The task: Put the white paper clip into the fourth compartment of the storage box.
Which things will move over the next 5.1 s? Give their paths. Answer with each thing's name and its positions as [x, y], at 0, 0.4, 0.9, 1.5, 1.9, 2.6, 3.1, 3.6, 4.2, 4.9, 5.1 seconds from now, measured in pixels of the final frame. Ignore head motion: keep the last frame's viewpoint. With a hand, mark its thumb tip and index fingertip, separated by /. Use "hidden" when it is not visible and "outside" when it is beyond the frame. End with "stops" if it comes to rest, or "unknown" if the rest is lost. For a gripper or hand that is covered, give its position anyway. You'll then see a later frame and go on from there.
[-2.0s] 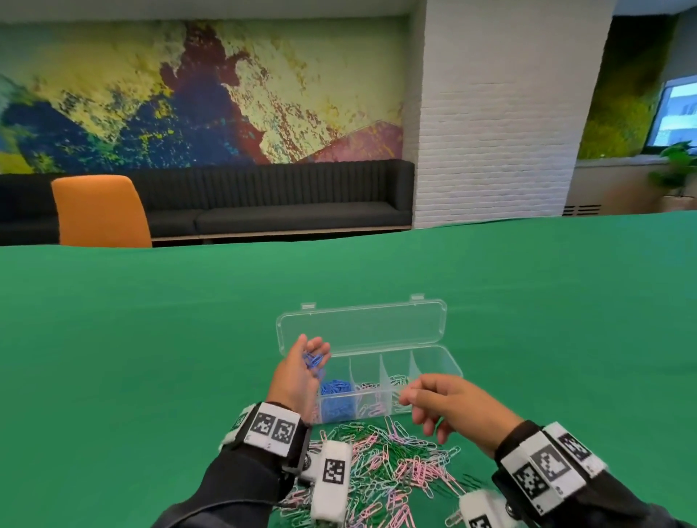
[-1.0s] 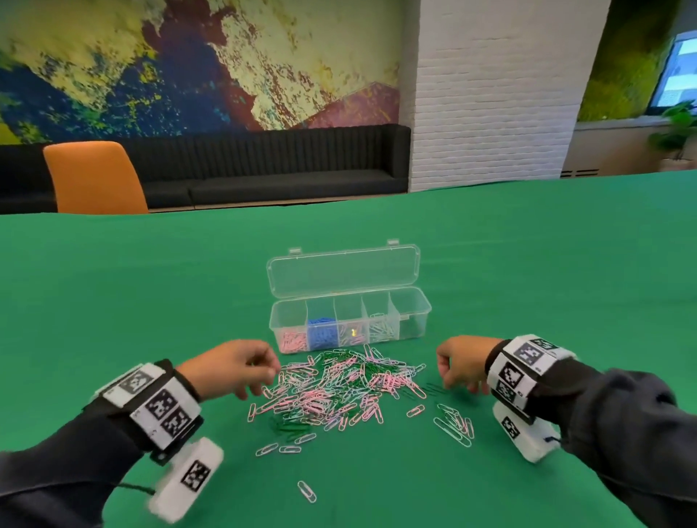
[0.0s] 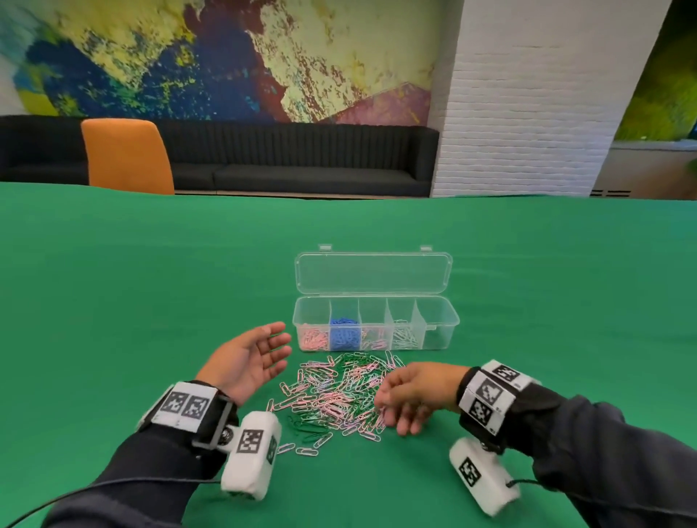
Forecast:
left hand: [270, 328]/[286, 325] [321, 325]/[333, 322] [316, 326]/[330, 323] [344, 345]/[366, 352] [335, 341]/[362, 350] [343, 343]/[369, 354] stops
right hand: [383, 402]/[383, 407] [435, 365]/[431, 360] [415, 360]/[409, 354] [384, 354]/[391, 355] [406, 384]/[419, 378] [396, 354]/[394, 350] [431, 389]/[431, 386] [425, 387]/[429, 385] [394, 344]/[391, 339] [407, 366]/[412, 364] [390, 347]/[398, 349]

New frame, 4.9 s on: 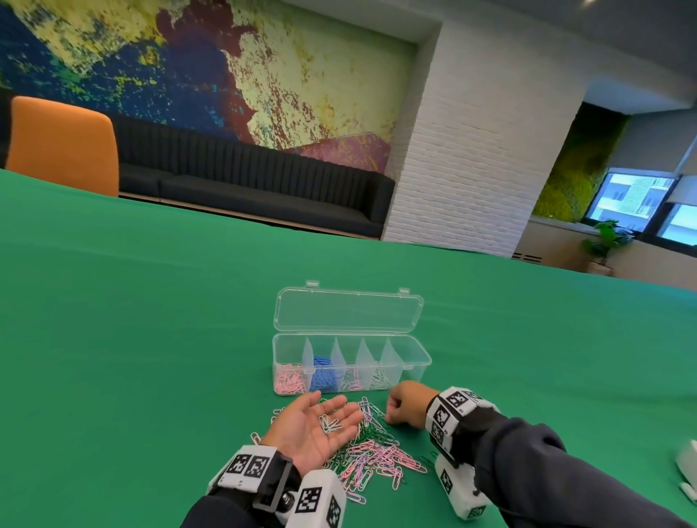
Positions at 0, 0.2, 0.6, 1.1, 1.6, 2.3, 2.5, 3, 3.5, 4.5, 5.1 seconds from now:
bunch of white paper clips: [330, 425] [330, 426] [330, 424] [328, 425] [327, 421] [326, 422] [325, 422] [327, 422] [322, 420] hidden [315, 403]
left hand: [324, 392]/[351, 400] [325, 392]/[352, 403] [324, 391]/[352, 401] [324, 393]/[351, 403] [321, 392]/[347, 400] [323, 393]/[345, 399] [322, 393]/[345, 398] [322, 392]/[346, 399] [318, 391]/[341, 396] [328, 369]/[302, 378] [317, 373]/[337, 372]
right hand: [385, 416]/[392, 414] [373, 396]/[383, 399] [374, 408]/[390, 415] [363, 390]/[371, 394] [403, 420]/[401, 423] [386, 434]/[389, 432] [384, 433]/[392, 431] [368, 391]/[372, 394] [378, 432]/[389, 430] [377, 402]/[381, 411] [378, 409]/[379, 412]

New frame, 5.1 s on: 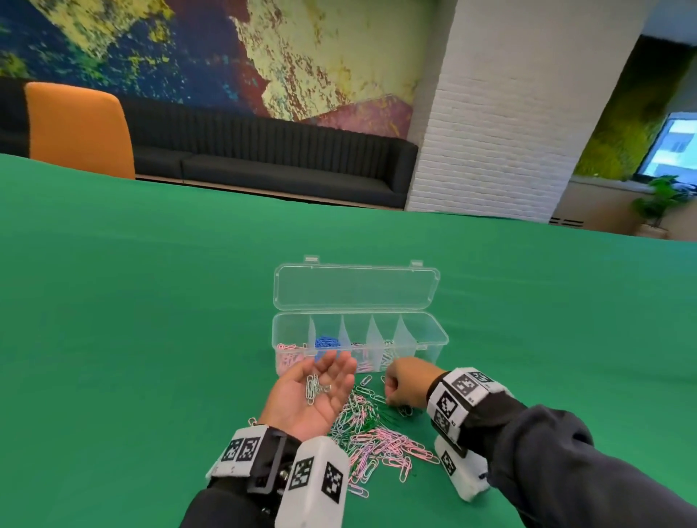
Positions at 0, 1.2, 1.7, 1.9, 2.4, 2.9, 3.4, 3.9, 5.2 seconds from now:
bunch of white paper clips: [315, 388] [331, 392] [328, 388] [327, 387] [331, 391] [320, 384] [327, 386] [327, 389] hidden
left hand: [318, 355]/[338, 355] [325, 362]/[349, 365] [319, 359]/[343, 360] [319, 358]/[344, 361] [323, 363]/[347, 365] [310, 359]/[331, 358] [315, 362]/[340, 366] [316, 365]/[339, 369] [362, 276]/[384, 282]
right hand: [389, 391]/[390, 395] [401, 398]/[413, 400] [406, 400]/[406, 391] [406, 405]/[404, 407] [368, 358]/[373, 359] [374, 390]/[383, 387] [367, 376]/[374, 378] [364, 358]/[373, 362] [447, 350]/[446, 336]

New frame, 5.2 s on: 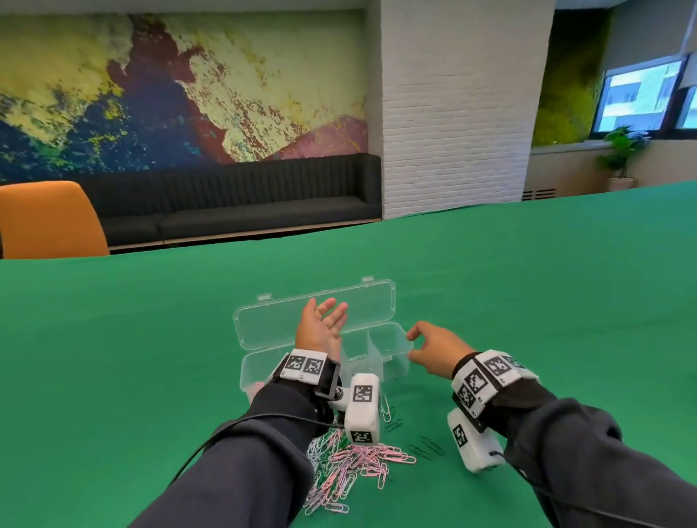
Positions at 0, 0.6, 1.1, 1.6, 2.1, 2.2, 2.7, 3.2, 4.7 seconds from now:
left hand: [315, 302]/[339, 301] [196, 388]/[215, 379] [191, 405]/[203, 399] [177, 409]/[186, 402] [173, 406]/[183, 400] [174, 407]/[183, 401] [231, 406]/[244, 400] [236, 406]/[251, 401] [203, 409]/[213, 403]
right hand: [408, 351]/[407, 338] [381, 405]/[392, 394] [339, 423]/[331, 424] [268, 457]/[265, 445] [253, 457]/[242, 450] [251, 459]/[244, 455] [314, 429]/[319, 431] [321, 403]/[315, 405] [285, 416]/[282, 414]

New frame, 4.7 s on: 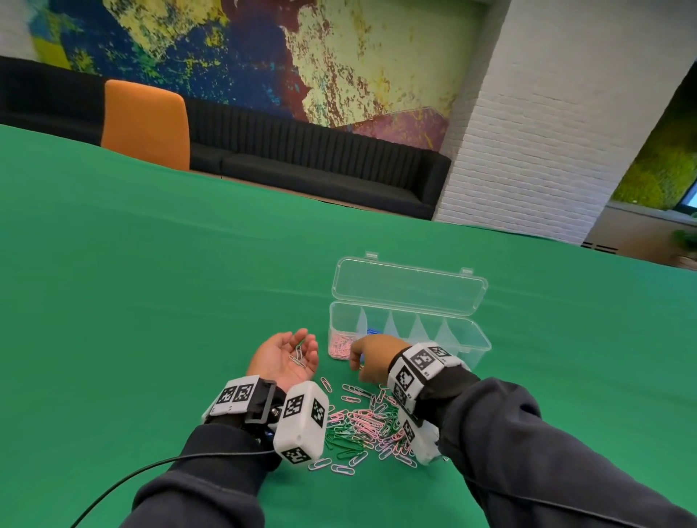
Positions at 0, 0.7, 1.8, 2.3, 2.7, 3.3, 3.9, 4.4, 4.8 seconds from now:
bunch of white paper clips: [298, 356] [328, 369] [322, 369] [312, 359] [312, 359] [312, 360] [318, 364] [317, 363] [325, 375]
left hand: [294, 335]/[308, 333] [328, 345]/[343, 348] [324, 346]/[337, 348] [307, 336]/[324, 337] [308, 337]/[325, 336] [308, 337]/[323, 336] [315, 342]/[331, 342] [318, 347]/[324, 349] [322, 349]/[341, 351]
right hand: [364, 367]/[357, 364] [378, 338]/[380, 337] [374, 366]/[378, 371] [380, 378]/[379, 386] [377, 375]/[375, 378] [382, 372]/[379, 375] [375, 383]/[378, 381] [381, 415]/[376, 408] [366, 370]/[369, 371]

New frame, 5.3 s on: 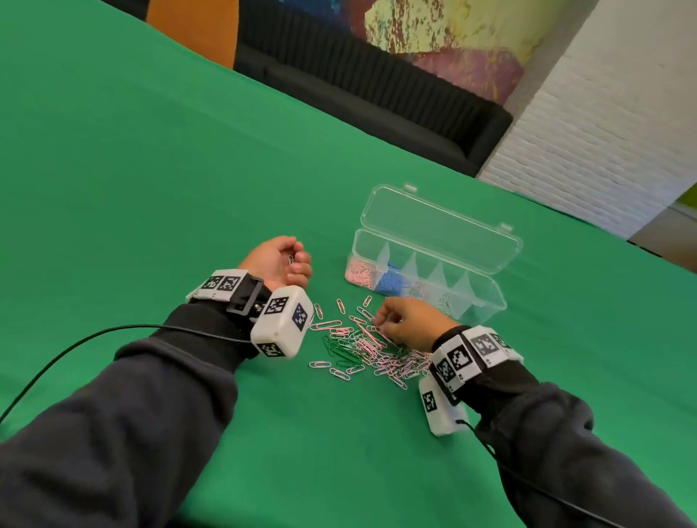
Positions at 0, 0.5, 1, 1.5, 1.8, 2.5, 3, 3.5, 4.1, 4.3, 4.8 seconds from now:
bunch of white paper clips: [291, 259] [309, 276] [322, 288] [336, 298] [331, 296] [309, 276] [320, 286] [313, 278] [303, 267] [305, 273] [325, 297]
left hand: [300, 242]/[297, 249] [309, 251]/[324, 257] [324, 262]/[341, 271] [338, 272]/[362, 285] [332, 270]/[354, 281] [310, 250]/[329, 256] [324, 260]/[344, 269] [311, 258]/[332, 262] [318, 254]/[310, 261] [319, 262]/[322, 260] [331, 270]/[350, 279]
right hand: [381, 325]/[374, 324] [393, 315]/[384, 316] [375, 335]/[383, 335] [377, 303]/[378, 304] [379, 345]/[386, 342] [356, 333]/[355, 326] [362, 277]/[365, 280] [358, 340]/[358, 337] [350, 346]/[351, 343] [353, 346]/[354, 345] [360, 277]/[365, 277]

